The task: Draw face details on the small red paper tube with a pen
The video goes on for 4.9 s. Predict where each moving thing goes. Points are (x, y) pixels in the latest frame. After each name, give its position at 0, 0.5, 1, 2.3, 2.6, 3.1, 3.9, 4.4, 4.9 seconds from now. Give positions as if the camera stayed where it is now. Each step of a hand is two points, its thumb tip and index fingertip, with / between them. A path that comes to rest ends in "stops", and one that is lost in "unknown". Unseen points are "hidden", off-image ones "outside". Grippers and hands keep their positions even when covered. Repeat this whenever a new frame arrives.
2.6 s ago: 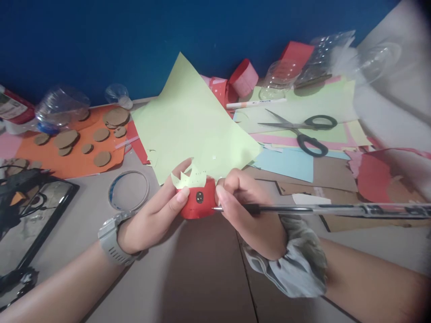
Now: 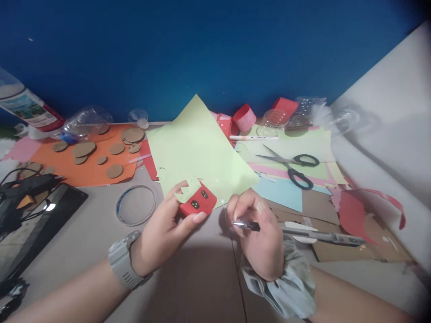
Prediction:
red paper tube with green leaves: (199, 200) (204, 210) (206, 221) (213, 237) (209, 237) (207, 236) (210, 239) stops
clear pen with black grip: (296, 233) (304, 244) (310, 261) (319, 242) (321, 248) (303, 233) (302, 235) (299, 231) (302, 233)
left hand: (208, 206)/(203, 205) (209, 209)/(196, 224) (218, 228)/(192, 234) (209, 224)/(215, 235) (205, 222)/(213, 227) (205, 217)/(200, 237) (207, 224)/(211, 242) (207, 224)/(205, 246) (206, 223)/(200, 247)
right hand: (254, 196)/(239, 220) (259, 207)/(239, 229) (244, 223)/(236, 241) (228, 206)/(234, 228) (233, 208)/(234, 231) (220, 204)/(228, 225) stops

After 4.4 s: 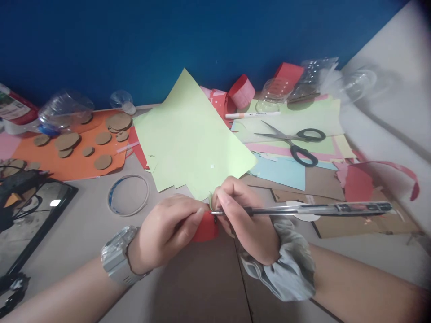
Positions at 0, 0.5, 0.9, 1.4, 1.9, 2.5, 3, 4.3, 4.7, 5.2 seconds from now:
red paper tube with green leaves: (205, 226) (205, 225) (204, 225) (201, 215) (204, 218) stops
clear pen with black grip: (302, 210) (305, 212) (301, 206) (313, 215) (303, 213) (300, 211) (300, 208) (301, 206) (302, 208) (307, 214)
left hand: (202, 210)/(201, 232) (201, 209)/(196, 233) (200, 208)/(202, 227) (193, 193)/(193, 216) (192, 200)/(194, 219) (196, 206)/(199, 222) (196, 205)/(197, 222) (192, 207)/(195, 222) (192, 202)/(195, 218) (193, 202)/(195, 220)
right hand: (212, 188)/(223, 212) (214, 190)/(224, 212) (212, 191)/(224, 212) (224, 188)/(230, 210) (212, 188)/(223, 211) (210, 187)/(222, 208) (211, 187)/(224, 209) (212, 190)/(224, 210) stops

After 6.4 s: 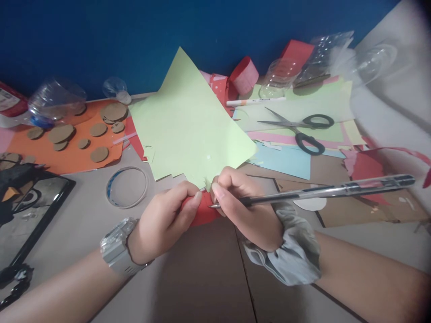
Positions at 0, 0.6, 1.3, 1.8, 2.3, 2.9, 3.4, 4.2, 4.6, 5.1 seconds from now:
red paper tube with green leaves: (205, 208) (202, 204) (203, 204) (203, 205) (203, 204) (202, 204) stops
clear pen with black grip: (312, 193) (316, 200) (313, 202) (314, 196) (315, 193) (308, 191) (310, 201) (304, 196) stops
left hand: (192, 193)/(195, 211) (191, 187)/(190, 206) (192, 189)/(192, 206) (193, 190)/(192, 206) (194, 190)/(194, 206) (192, 188)/(193, 204) (189, 188)/(191, 202) (191, 188)/(191, 202) stops

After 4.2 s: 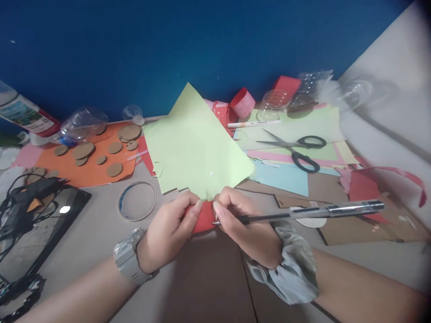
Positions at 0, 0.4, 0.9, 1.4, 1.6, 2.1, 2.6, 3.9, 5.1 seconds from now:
red paper tube with green leaves: (205, 216) (205, 215) (205, 216) (205, 217) (203, 214) (213, 206) (208, 204) (203, 215) (206, 220)
clear pen with black grip: (299, 214) (296, 215) (297, 214) (301, 216) (293, 212) (306, 211) (311, 232) (300, 222) (301, 206)
left hand: (197, 203)/(196, 216) (197, 202)/(194, 218) (196, 203)/(194, 218) (197, 203)/(193, 218) (196, 198)/(194, 215) (214, 225)/(205, 204) (207, 205)/(198, 215) (200, 201)/(194, 220) (209, 208)/(202, 229)
right hand: (210, 203)/(228, 220) (210, 204)/(227, 221) (210, 205)/(229, 223) (209, 207)/(229, 222) (214, 200)/(227, 221) (253, 172)/(243, 196) (261, 199)/(241, 223) (226, 195)/(230, 219) (215, 196)/(228, 219)

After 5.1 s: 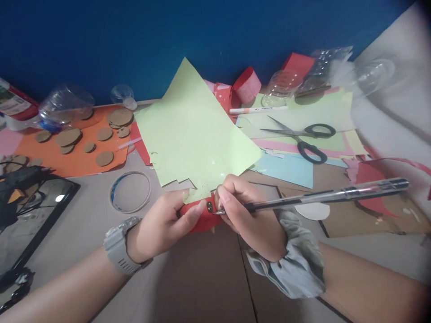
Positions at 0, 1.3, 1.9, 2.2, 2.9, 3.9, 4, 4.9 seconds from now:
clear pen with black grip: (312, 198) (312, 194) (320, 221) (312, 215) (313, 220) (316, 204) (321, 203) (319, 213)
left hand: (207, 200)/(200, 222) (212, 215)/(209, 227) (207, 216)/(213, 216) (205, 219)/(203, 218) (208, 222)/(209, 216) (207, 211)/(205, 214) (209, 212)/(209, 214) (196, 193)/(201, 218)
right hand: (215, 188)/(228, 211) (237, 167)/(241, 193) (231, 192)/(236, 220) (222, 193)/(233, 217) (218, 195)/(233, 217) (231, 186)/(235, 212) (243, 173)/(243, 198) (257, 176)/(242, 204)

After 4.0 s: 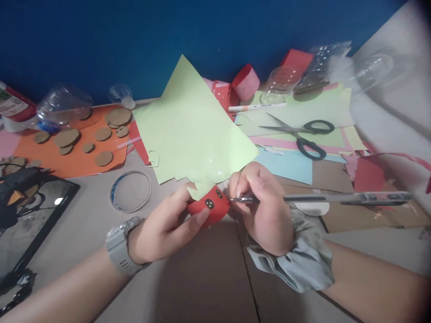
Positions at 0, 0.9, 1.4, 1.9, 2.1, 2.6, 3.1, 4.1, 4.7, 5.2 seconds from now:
red paper tube with green leaves: (209, 205) (203, 206) (207, 214) (207, 224) (208, 224) (212, 217) (210, 219) (218, 219) (221, 223) (213, 231)
clear pen with black grip: (320, 198) (318, 207) (302, 195) (292, 197) (289, 198) (294, 195) (288, 187) (288, 189) (287, 187) (295, 193)
left hand: (209, 210)/(209, 211) (196, 191)/(201, 216) (202, 200)/(194, 223) (209, 217)/(202, 232) (210, 220)/(200, 235) (210, 213)/(204, 231) (198, 209)/(205, 233) (207, 219)/(223, 249) (200, 228)/(210, 250) (221, 250)/(204, 237)
right hand: (242, 170)/(242, 195) (256, 173)/(242, 201) (242, 173)/(234, 202) (237, 186)/(230, 211) (231, 190)/(230, 215) (247, 174)/(236, 204) (243, 162)/(236, 192) (242, 163)/(231, 195) (240, 161)/(230, 194) (246, 165)/(236, 197)

